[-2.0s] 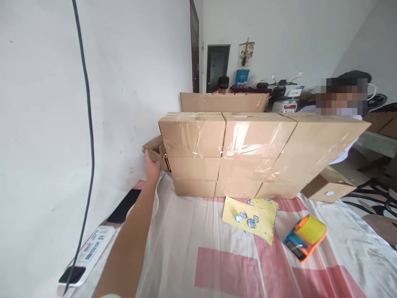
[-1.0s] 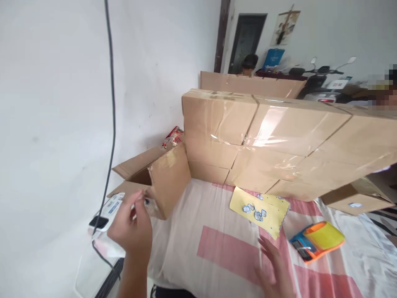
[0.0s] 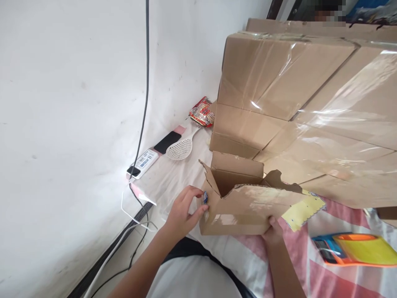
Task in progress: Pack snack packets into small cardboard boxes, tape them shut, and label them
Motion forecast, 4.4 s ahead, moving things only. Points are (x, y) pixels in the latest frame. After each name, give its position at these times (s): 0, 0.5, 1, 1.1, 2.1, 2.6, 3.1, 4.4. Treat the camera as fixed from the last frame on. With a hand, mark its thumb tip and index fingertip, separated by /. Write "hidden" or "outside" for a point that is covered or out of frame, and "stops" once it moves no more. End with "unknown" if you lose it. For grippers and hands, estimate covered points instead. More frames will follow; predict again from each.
small cardboard box: (243, 201) (243, 193) (362, 216) (369, 213) (222, 179) (218, 176) stops
clear snack packet with red and black trim: (202, 113) (202, 113) (202, 113) (202, 113) (202, 113) (201, 110) (169, 98) (217, 173)
small blue and white label sticker: (205, 198) (186, 191) hidden hidden hidden hidden hidden hidden
left hand: (204, 203)/(203, 197) (180, 192)/(183, 194) (251, 197)/(250, 200) (258, 196)/(256, 197) (177, 142)/(175, 133) (199, 110)/(199, 112) (160, 84)/(151, 69) (194, 166)/(206, 163)
right hand: (270, 213)/(259, 197) (265, 211)/(254, 197) (323, 231)/(298, 205) (339, 240)/(320, 211) (224, 205)/(238, 188) unknown

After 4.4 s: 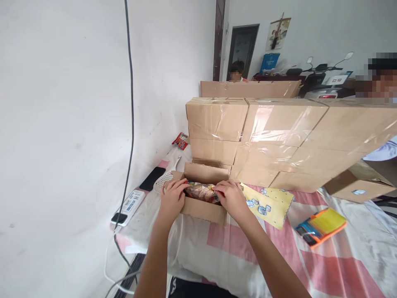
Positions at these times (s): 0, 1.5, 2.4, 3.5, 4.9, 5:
left hand: (181, 192)/(191, 187) (198, 192)/(201, 187) (206, 203)/(203, 187) stops
right hand: (217, 189)/(211, 191) (224, 194)/(222, 187) (277, 216)/(272, 215) (266, 212)/(263, 213) (225, 221)/(224, 200) (223, 222)/(224, 199)

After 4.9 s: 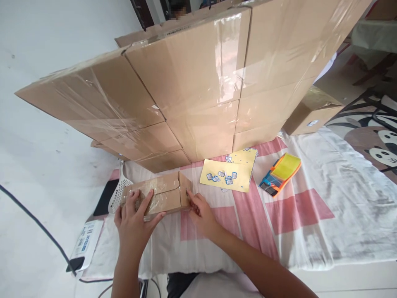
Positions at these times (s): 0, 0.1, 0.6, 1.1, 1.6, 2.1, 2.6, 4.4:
small cardboard box: (158, 196) (156, 195) (157, 194) (157, 194) (155, 193) (154, 196) (154, 197) (333, 121)
left hand: (159, 206)/(150, 191) (159, 205)/(150, 191) (160, 204)/(149, 191) (160, 205)/(149, 191) (161, 203)/(149, 191) (162, 203)/(150, 191) (158, 206)/(147, 194) (181, 230)/(184, 217)
right hand: (191, 210)/(186, 189) (190, 212)/(185, 188) (191, 208)/(187, 187) (192, 206)/(187, 186) (190, 206)/(185, 184) (192, 208)/(185, 189) (187, 212)/(185, 185) (304, 152)/(364, 141)

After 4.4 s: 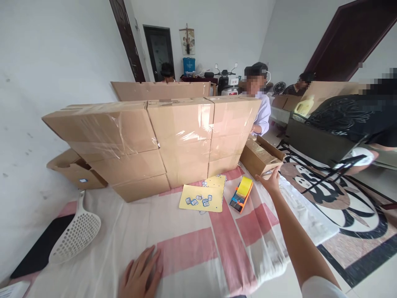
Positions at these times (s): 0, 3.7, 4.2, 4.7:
small cardboard box: (78, 171) hidden hidden (154, 240)
red snack packet: hidden (58, 183) (158, 209) (162, 232)
left hand: (154, 270)/(159, 252) (26, 176)/(7, 174) (146, 193)/(154, 195) (82, 217)/(87, 208)

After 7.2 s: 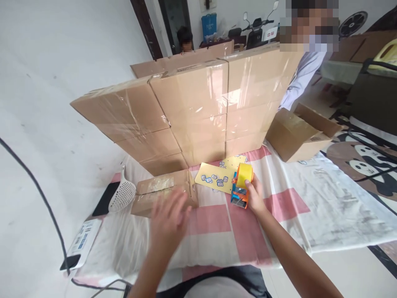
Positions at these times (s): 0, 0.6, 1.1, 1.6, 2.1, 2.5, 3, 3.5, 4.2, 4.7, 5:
orange and blue tape dispenser: (242, 185) (240, 183) (246, 186) (240, 187) (249, 185) (249, 188) (253, 189) (249, 186) (242, 189) (246, 191) (244, 196)
strip of clear tape: hidden hidden (248, 214) (248, 213) (249, 213) (247, 214) (252, 223) (241, 218) (235, 215) (239, 220) (241, 223)
left hand: (188, 212)/(190, 200) (237, 196)/(237, 201) (250, 205)/(248, 205) (252, 208)/(249, 207) (251, 207)/(249, 206) (248, 213)/(247, 212) (254, 225)/(252, 226) (241, 213)/(238, 223) (238, 214)/(235, 223) (240, 215)/(238, 221) (240, 216)/(238, 223)
right hand: (245, 178)/(240, 172) (245, 183)/(239, 186) (256, 178)/(249, 188) (244, 180)/(237, 179) (251, 175)/(245, 177) (253, 171)/(247, 176) (259, 173)/(254, 174) (250, 177)/(246, 175) (237, 181)/(236, 183) (247, 177)/(244, 177) (246, 177)/(242, 180)

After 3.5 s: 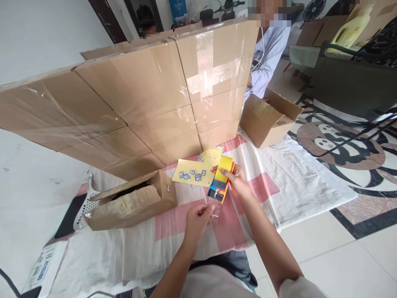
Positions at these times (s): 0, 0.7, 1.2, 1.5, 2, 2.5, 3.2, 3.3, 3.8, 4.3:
orange and blue tape dispenser: (221, 178) (218, 180) (219, 183) (218, 187) (221, 189) (221, 189) (232, 170) (231, 171) (227, 172) (227, 172)
strip of clear tape: (215, 211) (211, 208) (214, 213) (215, 216) (221, 214) (221, 216) (207, 210) (205, 211) (190, 220) (145, 273)
left hand: (216, 205)/(215, 215) (213, 207)/(212, 215) (215, 208)/(216, 213) (215, 209)/(215, 215) (220, 209)/(224, 211) (219, 209)/(221, 213) (208, 201)/(207, 209) (206, 201)/(205, 209) (187, 217)/(190, 225) (136, 266)/(156, 266)
right hand: (220, 169)/(218, 166) (211, 174)/(211, 176) (219, 168)/(217, 169) (218, 169)/(215, 172) (218, 169)/(216, 174) (218, 169)/(216, 175) (237, 158)/(232, 162) (236, 159)/(230, 163) (194, 214)/(192, 216) (150, 267)/(145, 276)

